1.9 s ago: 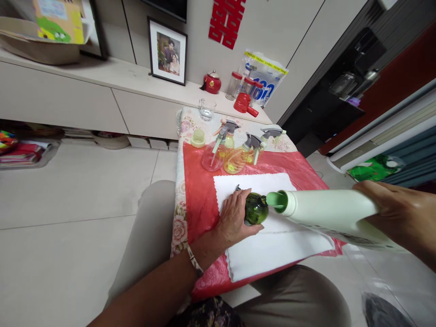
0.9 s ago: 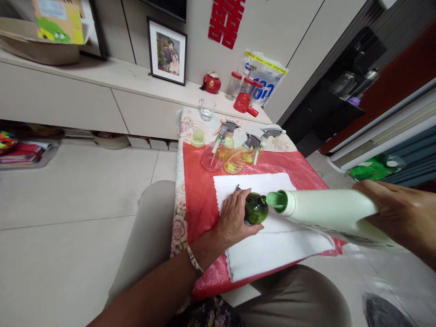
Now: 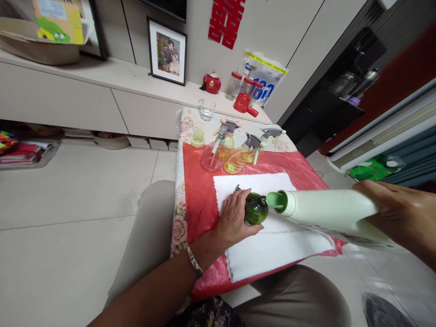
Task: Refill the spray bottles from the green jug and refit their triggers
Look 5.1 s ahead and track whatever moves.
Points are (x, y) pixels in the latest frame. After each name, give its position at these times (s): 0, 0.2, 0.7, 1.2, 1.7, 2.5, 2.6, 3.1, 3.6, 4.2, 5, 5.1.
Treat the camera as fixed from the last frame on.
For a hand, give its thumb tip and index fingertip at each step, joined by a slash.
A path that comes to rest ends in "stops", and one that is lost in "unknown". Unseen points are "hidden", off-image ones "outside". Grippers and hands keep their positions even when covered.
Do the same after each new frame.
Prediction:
pale green detergent jug: (337, 215) (337, 215) (337, 215) (332, 216) (339, 184) (296, 170) (297, 171) (306, 170) stops
dark green round bottle: (256, 209) (256, 209) (256, 209) (255, 209) (253, 208) (249, 202) (248, 202) (250, 206) (253, 208) stops
dark pump head with tube: (238, 188) (238, 188) (238, 188) (238, 188) (238, 188) hidden hidden hidden (286, 186) (323, 186) (296, 203) (290, 201)
left hand: (259, 227)/(252, 191) (259, 227)/(252, 191) (259, 227)/(251, 190) (258, 227)/(252, 190) (255, 225)/(248, 189) (255, 220)/(242, 185) (255, 219)/(242, 185) (256, 223)/(244, 187) (258, 228)/(247, 189) (260, 233)/(250, 190) stops
right hand: (366, 213)/(358, 202) (365, 214)/(359, 203) (367, 213)/(359, 203) (365, 212)/(354, 201) (371, 181)/(372, 183) (307, 179)/(312, 174) (309, 184)/(319, 177) (263, 207)/(258, 207) (285, 204)/(282, 204) (288, 199)/(289, 194) (274, 202)/(270, 191) (275, 201)/(269, 190)

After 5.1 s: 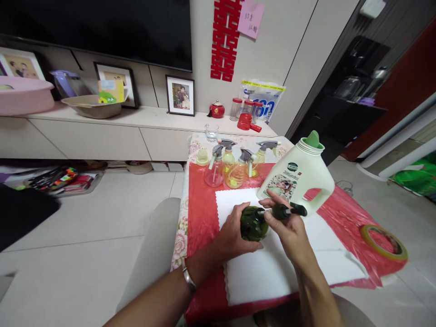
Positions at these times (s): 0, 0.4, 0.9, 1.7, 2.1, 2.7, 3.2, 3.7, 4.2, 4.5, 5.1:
dark pump head with tube: (283, 212) (279, 212) (271, 209) (268, 214) (266, 207) (265, 207) (268, 209) (268, 210) (267, 210) (266, 209) (270, 200)
left hand: (261, 250)/(250, 205) (262, 251)/(250, 205) (261, 250)/(251, 205) (262, 252)/(250, 205) (261, 251)/(251, 205) (260, 251)/(249, 205) (261, 250)/(250, 205) (261, 251)/(250, 205) (262, 251)/(251, 204) (261, 249)/(250, 204) (262, 241)/(243, 198)
right hand: (267, 211)/(265, 201) (264, 210)/(269, 188) (259, 211)/(266, 188) (264, 218)/(267, 195) (263, 217)/(265, 194) (263, 217)/(278, 186) (261, 219)/(281, 184) (265, 219)/(284, 184) (264, 217)/(282, 184) (260, 216)/(278, 185) (247, 230)/(265, 190)

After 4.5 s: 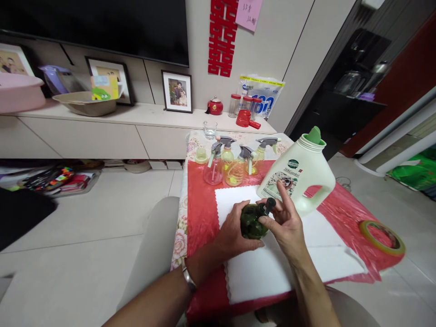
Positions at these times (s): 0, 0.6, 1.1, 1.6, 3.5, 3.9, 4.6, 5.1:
dark green round bottle: (253, 222) (254, 216) (279, 214) (309, 227) hidden (326, 161) stops
dark pump head with tube: (266, 207) (271, 198) (314, 194) (350, 208) hidden (332, 152) stops
left hand: (262, 247)/(250, 202) (262, 239)/(243, 196) (257, 237)/(250, 201) (254, 224)/(255, 231) (250, 216)/(244, 238) (250, 217)/(247, 238) (236, 187)/(237, 187) (246, 168)/(239, 149)
right hand: (261, 214)/(279, 182) (248, 228)/(265, 188) (284, 220)/(304, 185) (312, 237)/(333, 196) (327, 194)/(329, 188) (271, 208)/(267, 206) (267, 206)/(249, 213) (268, 207)/(249, 214)

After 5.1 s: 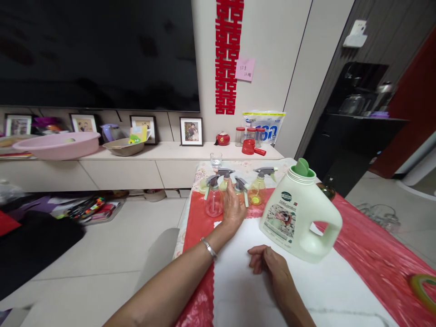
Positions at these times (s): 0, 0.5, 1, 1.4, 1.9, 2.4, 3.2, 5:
pale green detergent jug: (298, 214) (298, 214) (298, 214) (298, 214) (298, 214) (298, 214) (298, 214) (357, 249)
yellow clear spray bottle: (238, 205) (250, 237) (257, 265) (259, 254) (263, 252) (277, 247) (286, 249) (268, 246)
grey spray trigger with tube: (240, 185) (247, 202) (255, 213) (247, 208) (253, 205) (202, 167) (233, 221) (233, 221)
left hand: (245, 199)/(237, 180) (256, 212)/(254, 204) (260, 230)/(265, 217) (265, 227)/(252, 212) (260, 222)/(254, 209) (220, 183)/(205, 177) (256, 248)/(249, 226) (272, 263)/(256, 227)
right hand: (266, 247)/(248, 254) (268, 248)/(262, 237) (268, 291)/(253, 233) (252, 273)/(260, 227) (256, 272)/(267, 228) (270, 265)/(285, 230) (273, 266)/(298, 230) (417, 247)/(407, 228)

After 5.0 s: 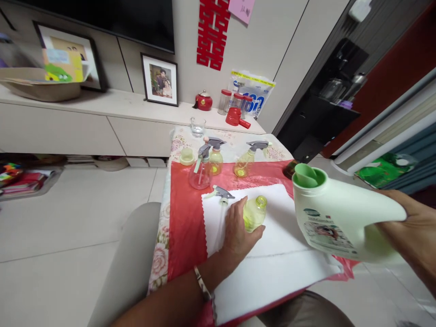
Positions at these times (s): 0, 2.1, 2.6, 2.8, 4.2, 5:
pale green detergent jug: (341, 216) hidden (328, 214) stops
left hand: (258, 227)/(246, 199) (248, 220)/(239, 196) stops

